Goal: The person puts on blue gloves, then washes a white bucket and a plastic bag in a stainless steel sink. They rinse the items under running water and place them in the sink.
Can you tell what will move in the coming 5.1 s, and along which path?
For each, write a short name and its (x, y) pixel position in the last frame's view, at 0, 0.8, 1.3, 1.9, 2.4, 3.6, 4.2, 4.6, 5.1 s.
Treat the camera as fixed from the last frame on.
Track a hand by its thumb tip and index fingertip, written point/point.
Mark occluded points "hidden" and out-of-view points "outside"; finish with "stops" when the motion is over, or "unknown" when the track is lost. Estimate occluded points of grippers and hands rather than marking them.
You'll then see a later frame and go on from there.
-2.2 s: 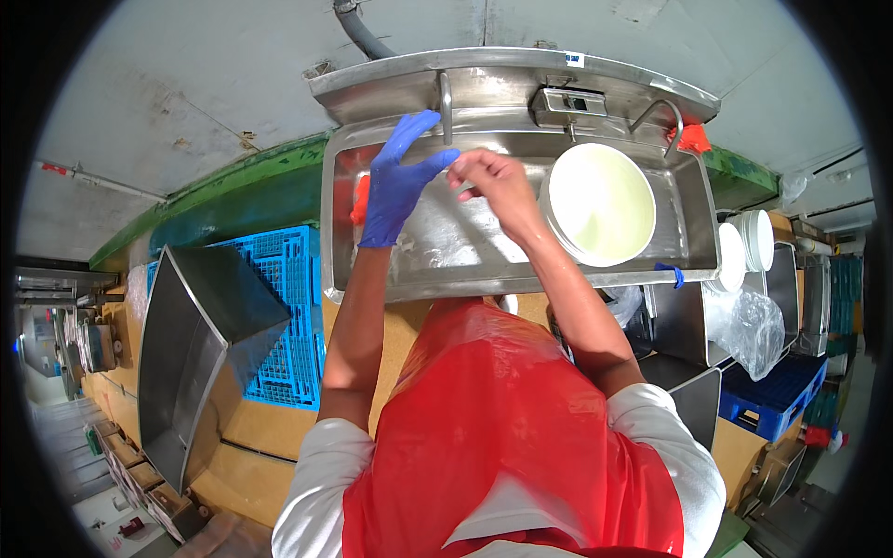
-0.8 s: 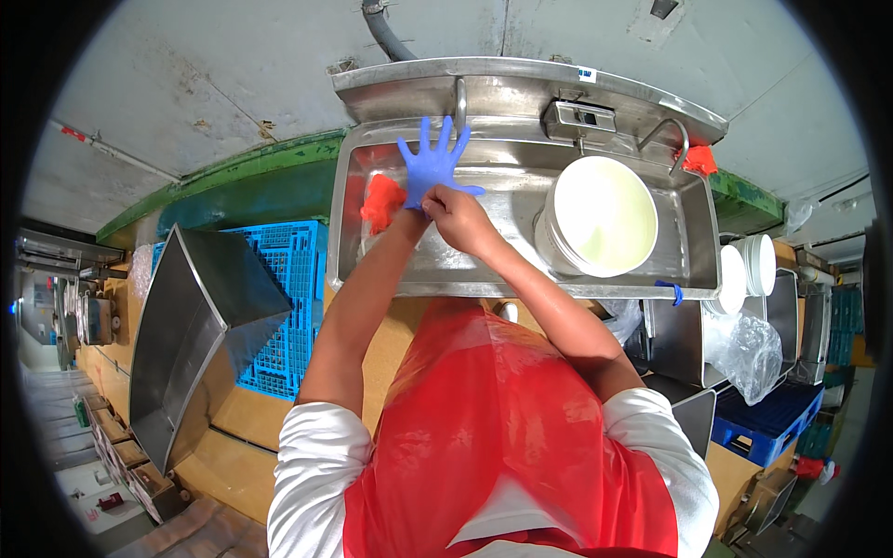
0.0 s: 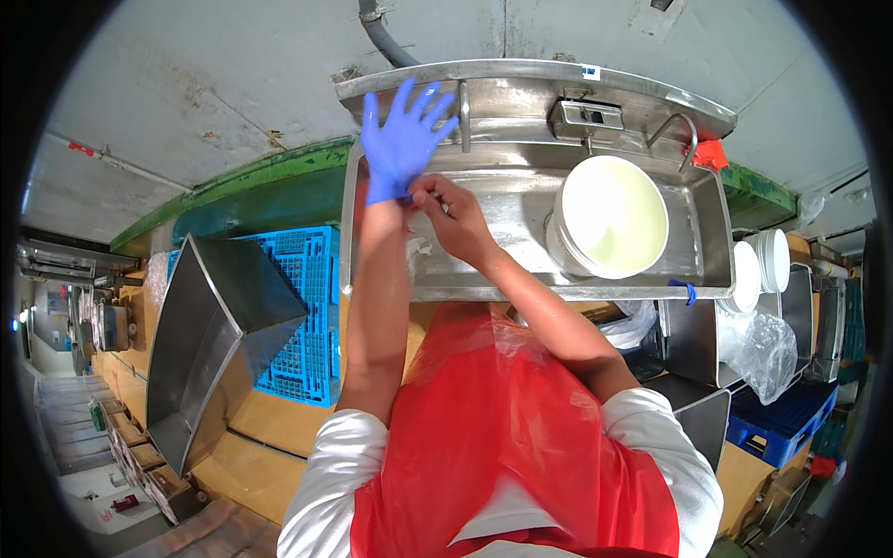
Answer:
left hand: (368, 98)/(415, 79) (333, 106)/(376, 55) (305, 102)/(364, 49) (445, 209)/(375, 107) (399, 138)/(348, 99) (447, 186)/(378, 105) (437, 175)/(379, 111) (457, 204)/(393, 119) (408, 147)/(383, 120)
right hand: (416, 203)/(415, 194) (416, 191)/(428, 177) (417, 196)/(413, 185) (414, 149)/(413, 158) (413, 155)/(412, 159) (427, 153)/(427, 160) (431, 161)/(433, 167) (433, 151)/(435, 158) (425, 165)/(426, 170)

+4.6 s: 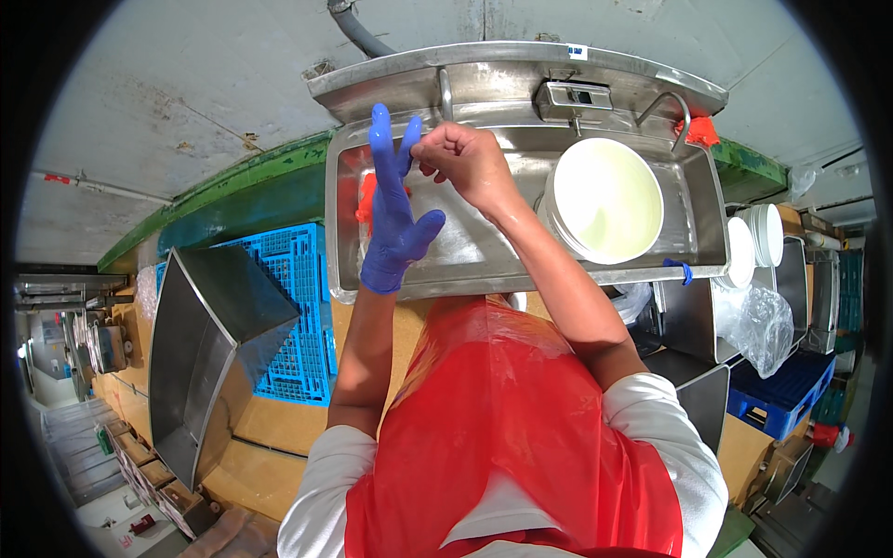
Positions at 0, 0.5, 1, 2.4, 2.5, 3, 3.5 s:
left hand: (447, 213)/(369, 123) (387, 149)/(358, 120) (391, 155)/(386, 122) (378, 156)/(364, 125) (371, 156)/(361, 125) (373, 167)/(385, 128) (450, 179)/(408, 110)
right hand: (415, 150)/(418, 157) (408, 166)/(409, 170) (419, 159)/(420, 162) (394, 166)/(393, 174) (397, 165)/(395, 170) (414, 162)/(415, 166) (428, 154)/(422, 156)

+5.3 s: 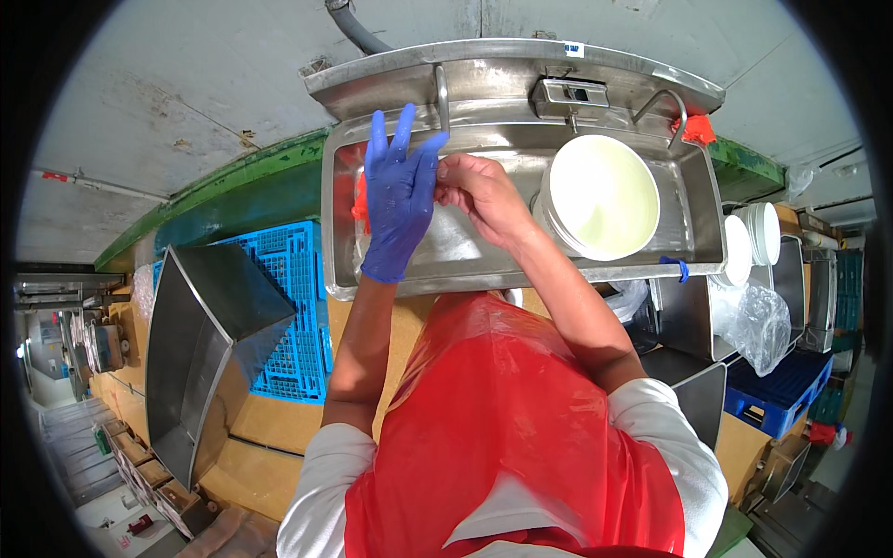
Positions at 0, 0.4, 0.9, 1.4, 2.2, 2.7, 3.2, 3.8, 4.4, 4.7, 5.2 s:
left hand: (429, 156)/(445, 137) (426, 140)/(416, 129) (456, 163)/(431, 120) (446, 136)/(418, 99) (415, 99)/(410, 87) (329, 106)/(383, 59) (290, 73)/(357, 6) (335, 94)/(396, 41) (303, 72)/outside (305, 70)/(360, 4) (351, 48)/(424, 6)
right hand: (442, 172)/(431, 177) (436, 168)/(437, 169) (407, 201)/(412, 201) (410, 183)/(410, 182) (415, 178)/(431, 172) (414, 179)/(425, 165) (412, 206)/(407, 197) (389, 68)/(359, 68) (373, 113)/(365, 96) (404, 164)/(422, 129) (370, 200)/(362, 196)

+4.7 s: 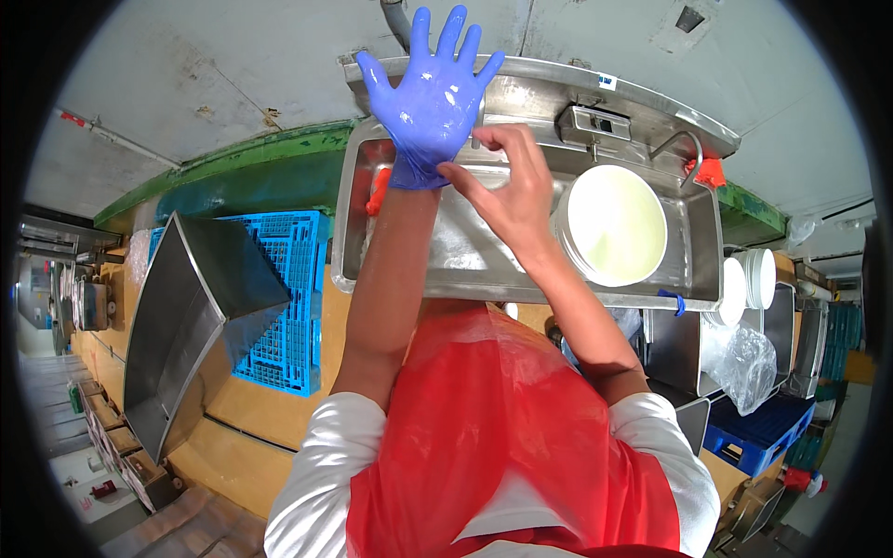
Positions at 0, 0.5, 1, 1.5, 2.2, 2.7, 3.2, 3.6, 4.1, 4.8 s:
blue rubber glove: (677, 299) (677, 299) (677, 299) (677, 299) (677, 299) (677, 299) (677, 299) (677, 299) (677, 299) (692, 278)
left hand: (361, 61)/(427, 7) (413, 48)/(485, 23) (367, 43)/outside (360, 37)/outside (377, 70)/(475, 21) (452, 100)/(508, 71) (446, 79)/(554, 39) (590, 46)/(697, 42) (534, 76)/(515, 138) (235, 177)/(262, 242)
right hand: (447, 172)/(470, 141) (405, 201)/(399, 196) (459, 191)/(462, 179) (464, 201)/(459, 185) (444, 125)/(433, 109) (516, 66)/(470, 66) (559, 132)/(511, 110) (562, 221)/(563, 171) (671, 270)/(683, 265) (708, 267)/(705, 260)

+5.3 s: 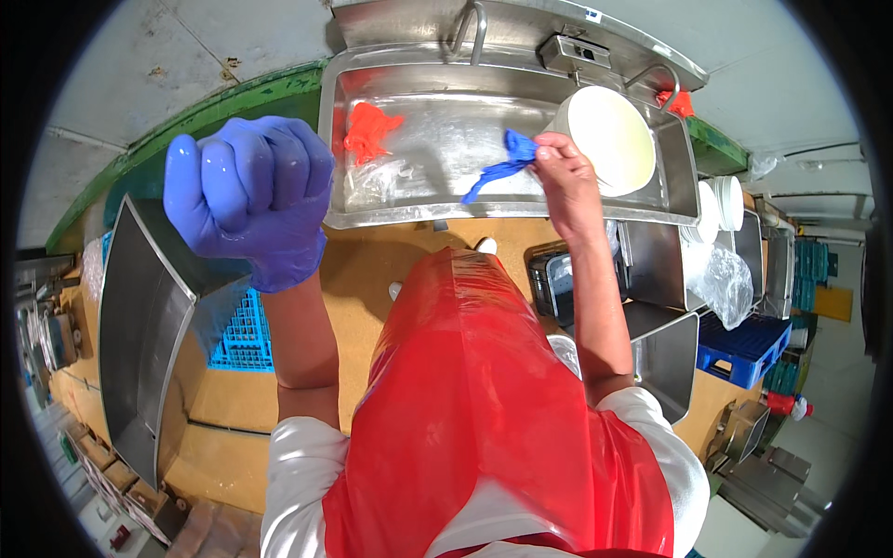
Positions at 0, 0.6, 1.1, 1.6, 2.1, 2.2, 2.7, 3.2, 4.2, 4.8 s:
blue rubber glove: (511, 156) (435, 156) (430, 129) (463, 106) (459, 100) (462, 103) (459, 107) (459, 110) (461, 115) (431, 143)
left hand: (192, 137)/(223, 221) (419, 150)/(427, 142) (435, 114)/(429, 129) (458, 98)/(456, 102) (457, 93)/(464, 87) (463, 92)/(468, 86) (457, 99)/(461, 84) (455, 104)/(460, 90) (466, 108)/(462, 102) (423, 117)/(440, 125)
right hand: (541, 152)/(536, 142) (455, 134)/(447, 128) (437, 137)/(440, 137) (481, 99)/(478, 100) (469, 99)/(472, 98) (471, 103)/(473, 101) (470, 104)/(469, 99) (471, 106)/(468, 101) (473, 112)/(471, 110) (452, 138)/(451, 135)

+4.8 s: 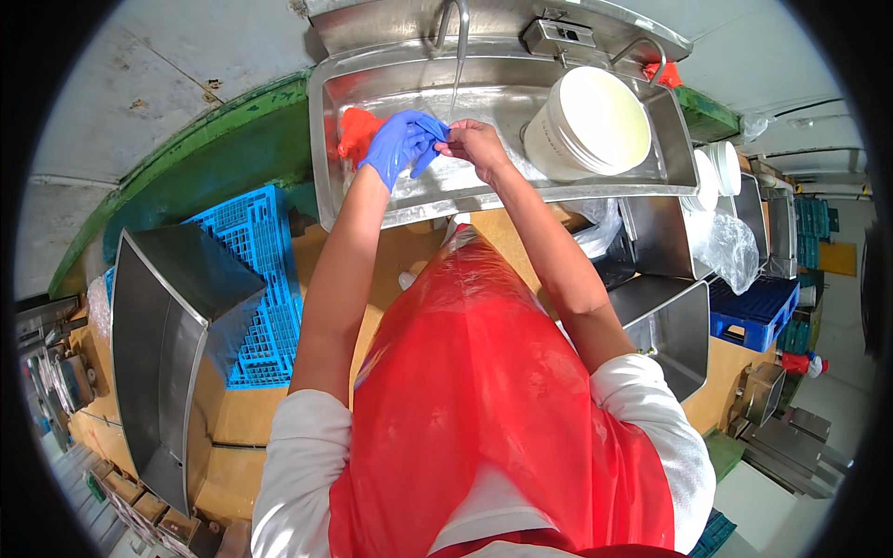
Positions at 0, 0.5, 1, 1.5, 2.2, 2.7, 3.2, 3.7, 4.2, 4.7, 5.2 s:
blue rubber glove: (428, 141) (453, 130) (441, 94) (439, 79) (437, 132) (426, 154) (431, 147) (423, 100) (446, 129) (437, 111) (433, 76)
left hand: (417, 116)/(435, 122) (445, 101)/(461, 112) (432, 58)/(434, 75) (425, 34)/(430, 44) (454, 135)/(444, 125) (432, 168)/(425, 174) (436, 168)/(430, 169) (433, 142)/(418, 150) (448, 155)/(440, 162) (443, 131)/(440, 128) (437, 114)/(428, 111)
right hand: (448, 134)/(447, 131) (471, 121)/(472, 121) (459, 73)/(465, 81) (457, 47)/(451, 48) (435, 140)/(426, 148) (428, 148)/(415, 148) (416, 147)/(402, 163) (399, 104)/(398, 96) (421, 138)/(418, 130) (424, 90)/(413, 110) (448, 41)/(406, 41)

